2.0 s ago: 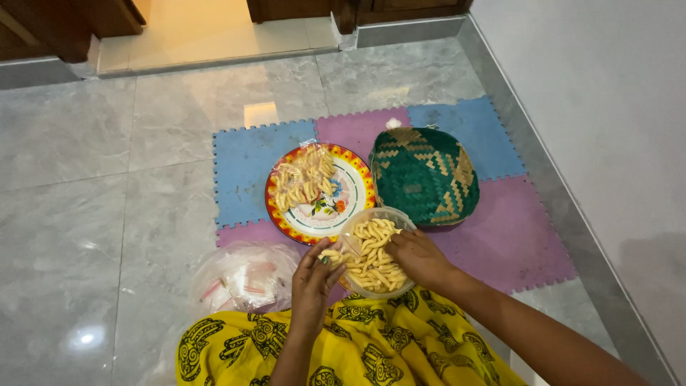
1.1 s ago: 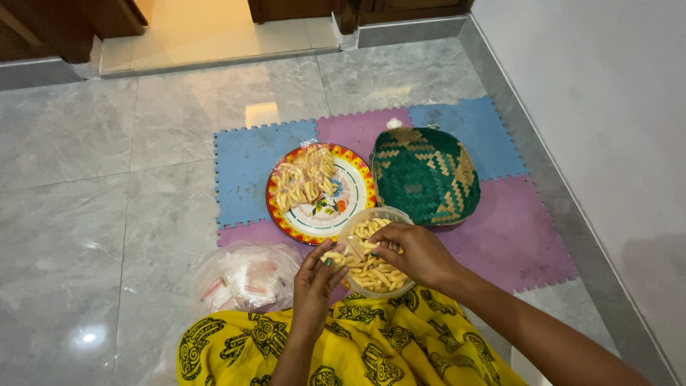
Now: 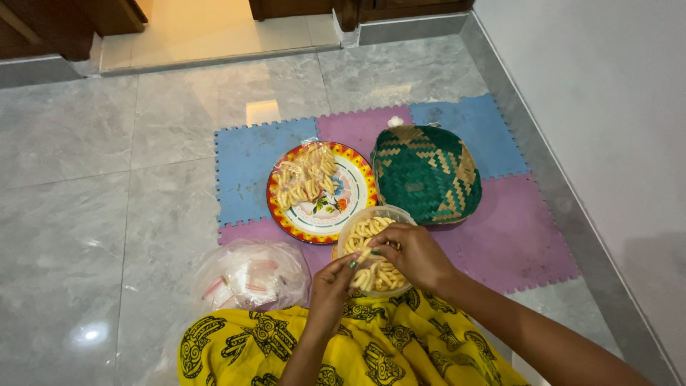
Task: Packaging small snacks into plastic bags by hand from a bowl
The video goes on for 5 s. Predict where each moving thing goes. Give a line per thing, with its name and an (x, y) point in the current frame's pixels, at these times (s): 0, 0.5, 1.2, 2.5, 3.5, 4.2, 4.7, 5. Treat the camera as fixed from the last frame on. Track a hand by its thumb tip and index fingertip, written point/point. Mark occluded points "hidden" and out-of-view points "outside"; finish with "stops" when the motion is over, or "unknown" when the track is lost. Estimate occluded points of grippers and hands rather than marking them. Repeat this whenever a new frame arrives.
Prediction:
small clear zip bag of snacks: (361, 274) (355, 277) (349, 280) (368, 302) (371, 310) (357, 298) (282, 211) (291, 215)
left hand: (354, 263)/(362, 253) (354, 256)/(362, 246) (349, 259)/(356, 251) (358, 276)/(364, 271) (362, 285)/(371, 274) (346, 283)/(355, 274) (274, 220)/(278, 218) (285, 207)/(286, 206)
right hand: (374, 247)/(369, 243) (362, 263)/(357, 260) (360, 276)/(359, 273) (376, 286)/(379, 285) (375, 284)/(372, 285) (377, 285)/(380, 285) (417, 269)/(421, 280) (451, 277)/(451, 288)

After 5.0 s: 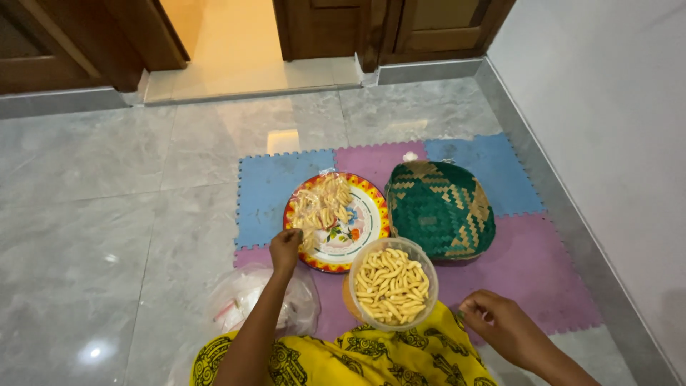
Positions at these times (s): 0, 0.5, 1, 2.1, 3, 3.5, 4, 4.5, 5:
small clear zip bag: hidden hidden hidden hidden (378, 301) (380, 298) (387, 296) (401, 293) (393, 295)
small clear zip bag: hidden hidden hidden (270, 291) (335, 316) (289, 295) hidden hidden hidden
left hand: (301, 230)/(302, 230) (287, 227)/(286, 225) (273, 296)/(251, 305) (257, 282)/(258, 291) (327, 299)/(323, 316) (291, 297)/(282, 276) (408, 331)/(400, 319) (394, 305)/(400, 304) (395, 300)/(399, 296)
right hand: (462, 310)/(463, 321) (475, 322)/(467, 325) (457, 316)/(450, 322) (434, 331)/(424, 328) (392, 309)/(394, 312) (399, 307)/(390, 300) (401, 299)/(398, 284) (405, 299)/(399, 294) (402, 300)/(395, 293)

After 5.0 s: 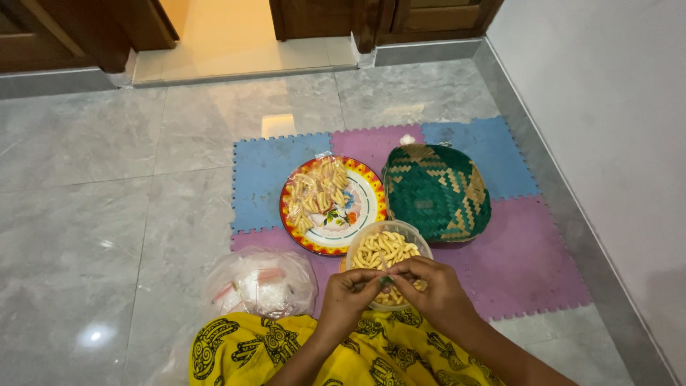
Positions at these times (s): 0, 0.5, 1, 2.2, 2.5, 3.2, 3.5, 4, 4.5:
left hand: (386, 279)/(390, 275) (381, 277)/(389, 272) (383, 284)/(384, 285) (370, 284)/(368, 285) (372, 285)/(370, 284) (388, 295)/(383, 288) (391, 288)/(384, 281) (370, 269)/(368, 247) (384, 288)/(357, 239)
right hand: (393, 279)/(386, 272) (389, 280)/(381, 271) (394, 278)/(395, 281) (399, 286)/(384, 276) (395, 284)/(386, 281) (390, 289)/(376, 268) (387, 287)/(375, 271) (389, 289)/(375, 271) (404, 268)/(374, 259)

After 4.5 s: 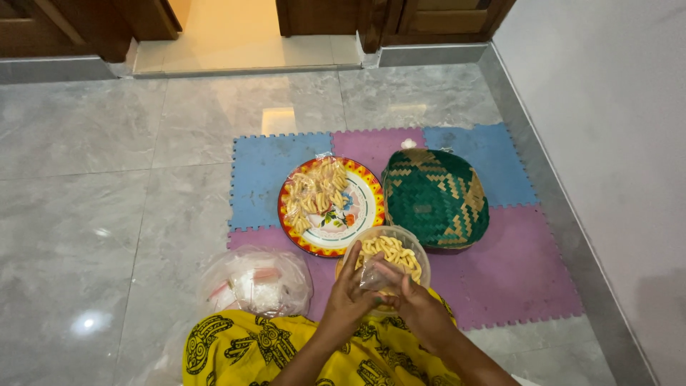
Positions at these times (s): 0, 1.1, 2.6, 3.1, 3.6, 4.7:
small clear zip bag: (373, 273) (362, 264) (332, 255) (345, 258) (354, 259) (348, 264)
yellow snack stick: hidden hidden (389, 245) (368, 259) (356, 260) hidden
left hand: (383, 293)/(358, 242) (376, 268)/(351, 236) (336, 259)/(329, 239) (356, 267)/(348, 245) (362, 265)/(344, 250) (344, 265)/(338, 257)
right hand: (404, 274)/(373, 263) (414, 272)/(378, 255) (402, 245)/(394, 235) (390, 261)/(383, 249) (396, 265)/(388, 254) (375, 261)/(370, 255)

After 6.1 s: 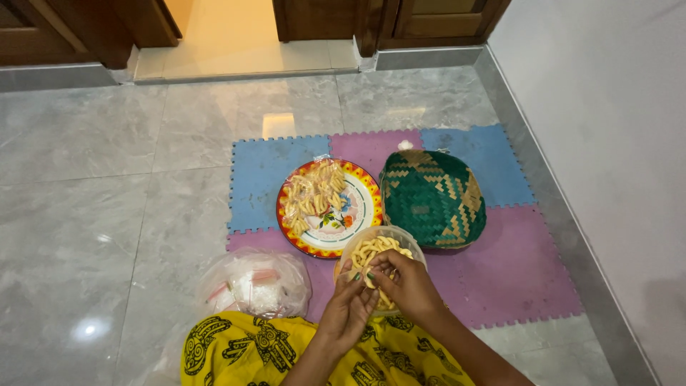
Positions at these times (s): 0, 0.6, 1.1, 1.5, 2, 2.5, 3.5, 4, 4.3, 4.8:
small clear zip bag: (357, 273) (356, 271) (340, 264) (342, 267) (342, 266) (343, 265) (361, 270) (364, 274) (364, 277) (366, 282)
yellow snack stick: hidden hidden hidden hidden (335, 266) (334, 265) (344, 274) (349, 279) hidden hidden
yellow snack stick: hidden hidden hidden hidden (383, 269) (374, 261) (373, 265) (368, 266) (363, 274) (365, 278)
left hand: (362, 277)/(350, 261) (359, 276)/(349, 260) (329, 260)/(336, 257) (340, 265)/(334, 257) (346, 272)/(327, 250) (341, 270)/(325, 249) (352, 273)/(360, 257) (364, 279)/(362, 261) (369, 282)/(360, 254) (373, 286)/(377, 273)
right hand: (374, 273)/(371, 265) (375, 279)/(366, 263) (393, 279)/(391, 282) (379, 300)/(390, 296) (385, 278)/(387, 273) (389, 269)/(377, 257) (396, 264)/(388, 258) (389, 271)/(384, 262) (389, 269)/(383, 265) (384, 273)/(381, 278)

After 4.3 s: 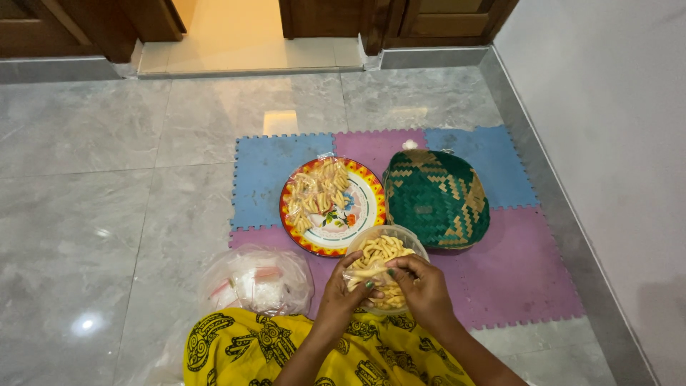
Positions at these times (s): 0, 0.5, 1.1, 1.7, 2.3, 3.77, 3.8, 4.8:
small clear zip bag: (368, 276) (370, 281) (374, 291) (373, 277) (369, 275) (350, 272) stops
yellow snack stick: hidden hidden hidden hidden hidden (390, 260) (390, 260) (383, 273)
left hand: (373, 280)/(363, 253) (377, 285)/(381, 272) (372, 272)/(388, 269) (357, 262)/(363, 241) (365, 274)/(366, 253) (338, 264)/(338, 246) (338, 264)/(338, 246) (345, 269)/(344, 252)
right hand: (393, 268)/(387, 264) (388, 272)/(385, 277) (384, 281)/(375, 279) (392, 271)/(390, 275) (392, 276)/(382, 272) (404, 257)/(394, 257) (402, 259)/(393, 259) (404, 271)/(391, 267)

